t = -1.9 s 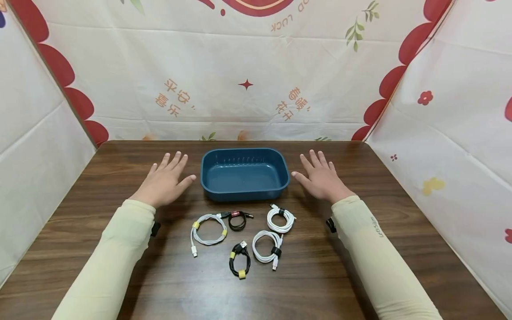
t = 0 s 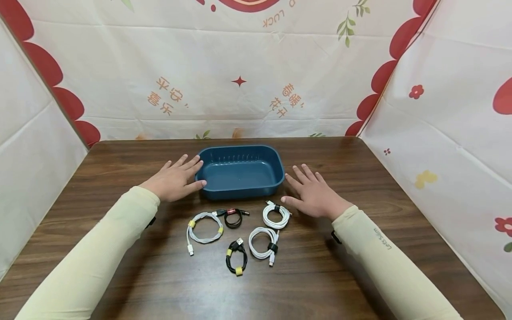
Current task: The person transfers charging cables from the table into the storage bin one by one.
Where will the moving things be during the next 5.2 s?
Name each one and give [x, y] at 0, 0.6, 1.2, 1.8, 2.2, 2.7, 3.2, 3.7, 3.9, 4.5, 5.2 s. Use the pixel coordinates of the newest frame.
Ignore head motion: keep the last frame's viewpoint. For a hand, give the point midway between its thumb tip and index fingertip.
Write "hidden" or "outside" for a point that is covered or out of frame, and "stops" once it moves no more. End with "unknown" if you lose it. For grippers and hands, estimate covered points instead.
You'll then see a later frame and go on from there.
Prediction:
small white cable coil with black strap: [276, 216] [276, 216] [276, 216] [276, 215] [277, 216] [281, 214] [283, 213] [286, 208] [284, 203] [279, 189] [267, 173]

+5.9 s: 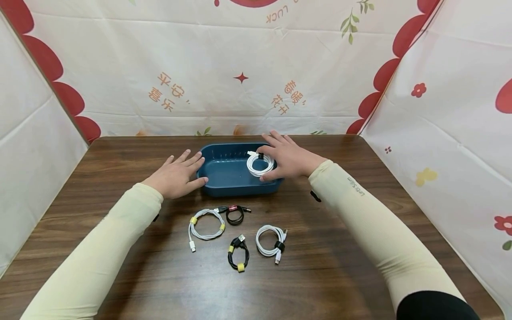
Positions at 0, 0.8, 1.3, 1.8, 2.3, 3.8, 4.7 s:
small white cable coil with black strap: [261, 165] [252, 162] [245, 160] [236, 159] hidden [218, 166] [219, 168]

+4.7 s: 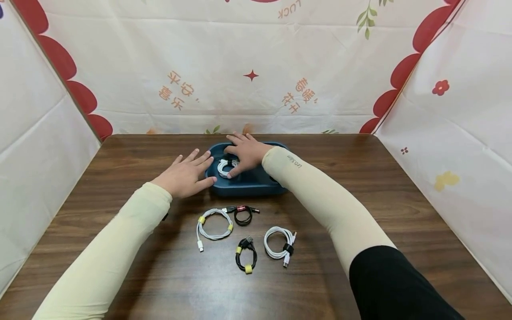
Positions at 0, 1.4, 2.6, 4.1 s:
right hand: [233, 164] [246, 162] [273, 211] [280, 246]

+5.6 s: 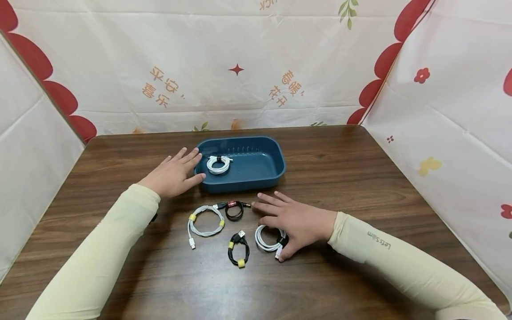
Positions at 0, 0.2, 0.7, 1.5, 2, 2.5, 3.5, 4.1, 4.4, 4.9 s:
larger white cable coil with black strap: [270, 238] [270, 237] [268, 226] [267, 206] [265, 192] [262, 182] [254, 166] [250, 165] [249, 162] [248, 157]
right hand: [274, 241] [273, 239] [273, 230] [272, 210] [269, 196] [266, 186] [260, 169] [256, 167] [256, 164] [255, 159]

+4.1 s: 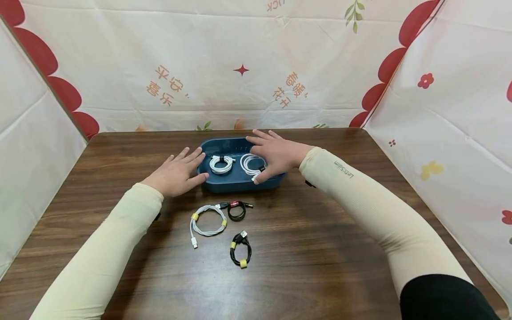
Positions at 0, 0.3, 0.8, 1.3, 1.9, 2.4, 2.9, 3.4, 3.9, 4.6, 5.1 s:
larger white cable coil with black strap: [254, 165] [253, 162] [252, 157] [248, 154] [243, 155] [243, 157] [242, 157] [238, 156] [236, 157] [244, 158] [244, 160]
right hand: [260, 168] [260, 165] [258, 159] [255, 156] [249, 156] stops

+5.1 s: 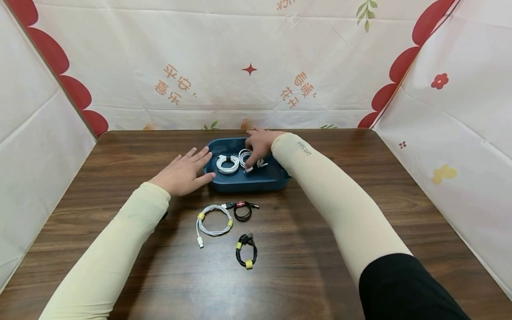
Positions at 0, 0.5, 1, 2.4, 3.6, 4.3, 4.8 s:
black cable coil with yellow straps: [246, 252] [246, 252] [246, 252] [246, 252] [246, 251] [246, 239] [247, 219]
right hand: [253, 157] [249, 154] [250, 163] [251, 230] [253, 252] [253, 239] [254, 221]

